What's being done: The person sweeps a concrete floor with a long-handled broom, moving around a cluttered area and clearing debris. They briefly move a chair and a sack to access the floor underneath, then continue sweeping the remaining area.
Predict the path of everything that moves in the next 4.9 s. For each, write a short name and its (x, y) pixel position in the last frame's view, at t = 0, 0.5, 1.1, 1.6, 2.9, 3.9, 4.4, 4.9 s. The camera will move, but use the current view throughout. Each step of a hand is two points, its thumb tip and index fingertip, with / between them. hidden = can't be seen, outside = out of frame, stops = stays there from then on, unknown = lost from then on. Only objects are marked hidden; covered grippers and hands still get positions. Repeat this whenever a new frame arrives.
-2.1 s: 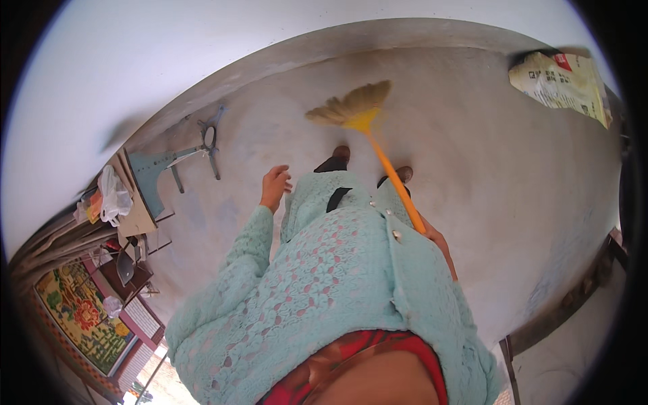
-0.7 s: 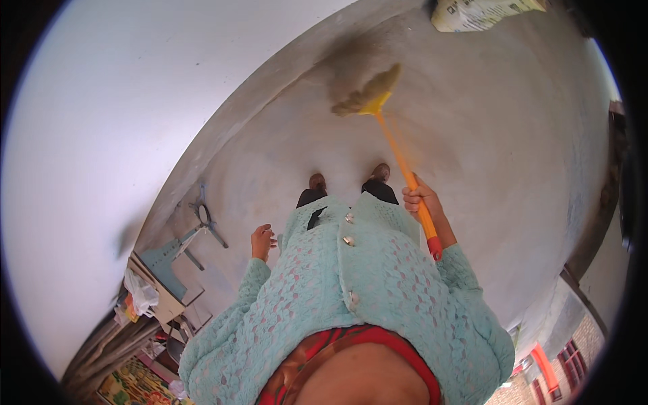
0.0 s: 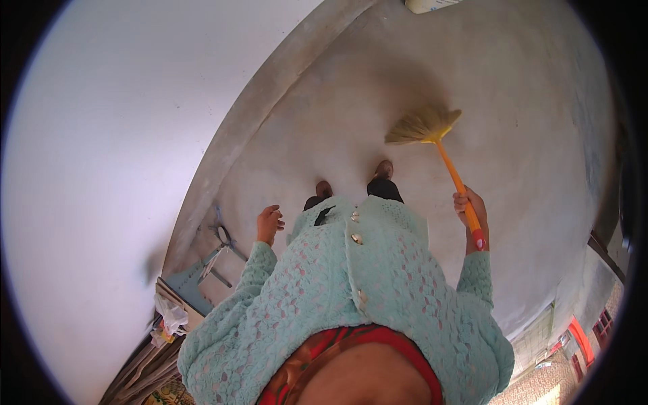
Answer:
straw broom with orange handle: (441, 150) (414, 86) (400, 67) (395, 13) (434, 28) (479, 65) (510, 39) (498, 33)
left hand: (277, 213)/(280, 207) (283, 218)/(284, 211) (296, 177)/(299, 175) (295, 163)/(297, 161) (318, 153)/(318, 152) (332, 103)/(332, 101) (366, 65)/(365, 65) (393, 36)/(393, 36)
right hand: (462, 191)/(459, 186) (452, 150)/(443, 131) (442, 98)/(438, 97) (445, 53)/(432, 45) (476, 63)/(468, 60) (509, 107)/(504, 106) (529, 94)/(521, 84) (518, 59)/(512, 59)

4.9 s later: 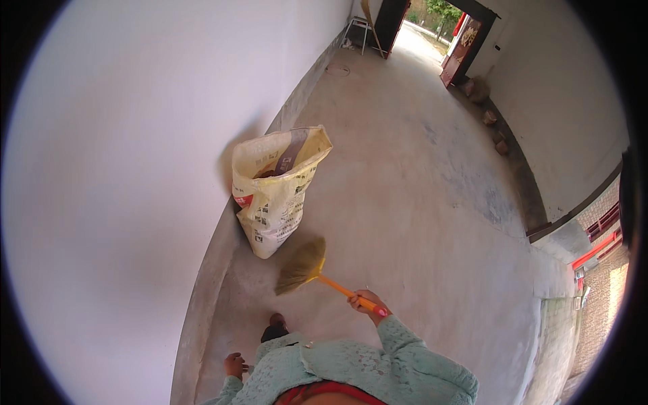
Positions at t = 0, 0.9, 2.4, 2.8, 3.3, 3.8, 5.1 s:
straw broom with orange handle: (324, 279) (344, 250) (396, 237) (418, 306) (337, 370) (399, 266) (411, 315)
left hand: (240, 358)/(241, 353) (256, 329)/(256, 326) (402, 117)/(403, 97) (454, 146)/(466, 122) (458, 150)/(470, 130) (454, 142)/(466, 130) (358, 234)/(362, 235)
right hand: (352, 293)/(347, 296) (375, 268)/(372, 269) (392, 269)/(392, 266) (374, 322)/(378, 326) (347, 372)/(349, 371) (386, 270)/(386, 271) (354, 340)/(364, 348)

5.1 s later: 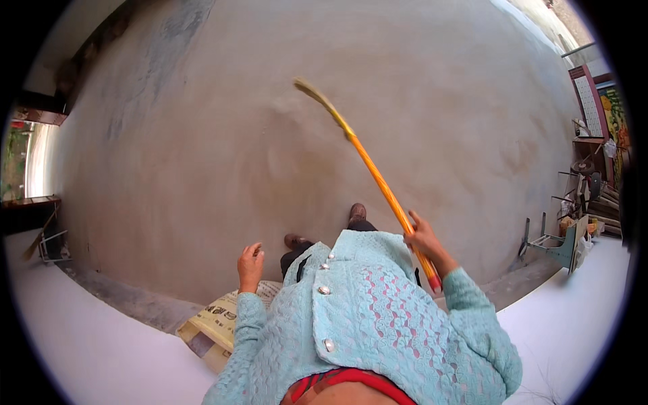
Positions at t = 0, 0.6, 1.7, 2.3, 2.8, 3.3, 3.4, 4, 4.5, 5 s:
straw broom with orange handle: (359, 148) (442, 219) (460, 212) (381, 116) (463, 116) (513, 187) (507, 184) (446, 81) (533, 146) (511, 128)
left hand: (263, 254)/(261, 246) (263, 287)/(263, 282) (277, 220)/(275, 216) (376, 149)/(381, 165) (426, 165)/(425, 160) (486, 190)/(483, 192) (485, 181)/(482, 185) (429, 113)/(424, 111) (507, 147)/(502, 149) (503, 136)/(499, 137)
right hand: (407, 239)/(411, 212) (433, 220)/(434, 221) (450, 227)/(450, 228) (374, 153)/(375, 153) (431, 159)/(430, 156) (480, 227)/(476, 223) (485, 224)/(481, 220) (493, 196)/(488, 194) (494, 235)/(490, 234) (518, 232)/(513, 231)

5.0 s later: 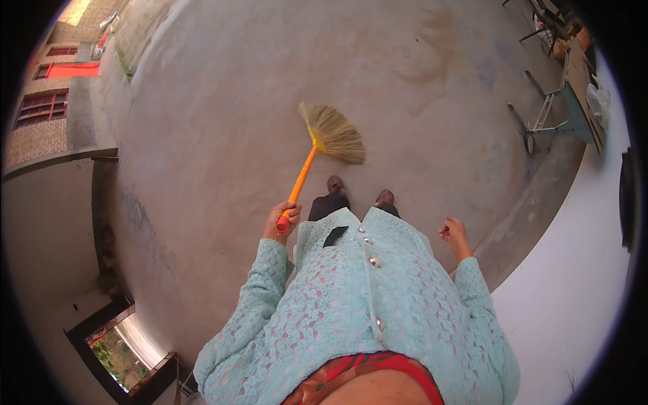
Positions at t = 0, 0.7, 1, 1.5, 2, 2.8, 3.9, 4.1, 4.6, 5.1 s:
straw broom with orange handle: (312, 155) (403, 69) (446, 97) (342, 84) (356, 39) (365, 49) (498, 32) (502, 37) (436, 16) outside
left hand: (292, 203)/(294, 203) (344, 145)/(354, 137) (404, 118)/(405, 120) (315, 138)/(316, 138) (330, 126)/(331, 116) (347, 97)/(347, 99) (469, 62)/(468, 62) (476, 61)/(476, 62) (428, 39)/(428, 41) (397, 19)/(386, 19)
right hand: (446, 222)/(446, 216) (447, 202)/(449, 201) (465, 176)/(459, 177) (473, 162)/(467, 168) (474, 172)/(467, 174) (489, 177)/(479, 182) (507, 143)/(501, 147) (511, 101)/(505, 105) (521, 98)/(518, 104) (513, 61)/(507, 65)

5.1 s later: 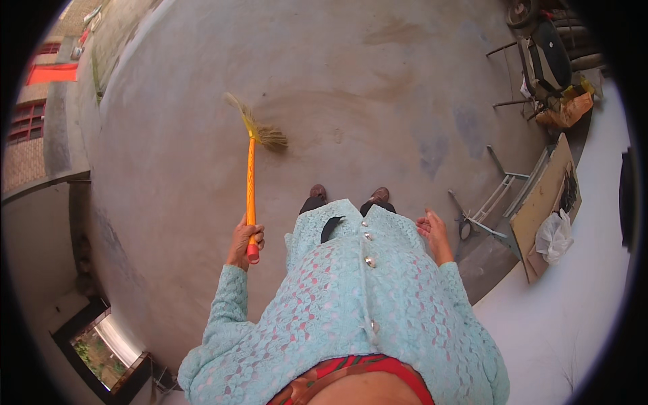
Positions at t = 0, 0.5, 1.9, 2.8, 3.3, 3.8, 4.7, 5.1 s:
straw broom with orange handle: (252, 148) (382, 135) (422, 108) (253, 105) (278, 84) (425, 129) (374, 28) (435, 49)
left hand: (260, 228)/(257, 214) (325, 207)/(333, 195) (371, 168)/(377, 160) (244, 147)/(247, 148) (264, 176)/(265, 171) (381, 166)/(380, 163) (353, 108)/(353, 97) (404, 79)/(406, 80)
right hand: (430, 215)/(424, 212) (430, 241)/(428, 237) (433, 252)/(432, 248) (426, 240)/(423, 235) (425, 245)/(423, 241) (437, 252)/(434, 248) (469, 147)/(467, 145) (472, 151)/(469, 154)

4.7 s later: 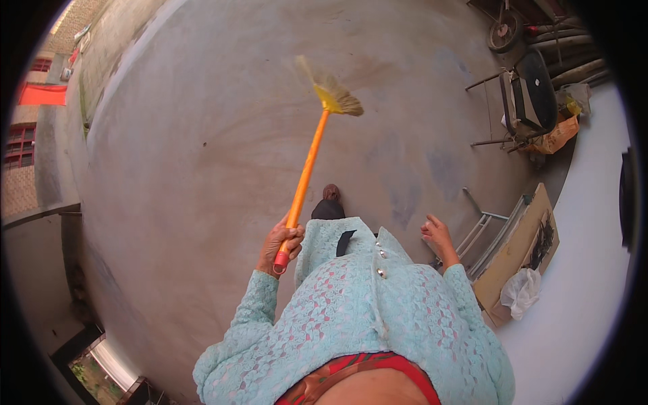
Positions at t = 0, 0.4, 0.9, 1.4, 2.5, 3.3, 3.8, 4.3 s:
straw broom with orange handle: (321, 126) (395, 126) (290, 93) (375, 26) (308, 17) (401, 29) (322, 26) outside
left hand: (295, 229)/(300, 208) (356, 173)/(360, 168) (300, 152)/(295, 149) (364, 89)/(361, 86) (331, 60)/(322, 58) (393, 51)/(391, 53) (337, 53)/(335, 56) (360, 14)/(355, 16)
right hand: (428, 222)/(428, 216) (433, 222)/(431, 221) (449, 159)/(442, 162) (458, 117)/(455, 120) (464, 102)/(460, 103) (471, 109)/(467, 111) (463, 74)/(457, 80) (422, 11)/(420, 17)

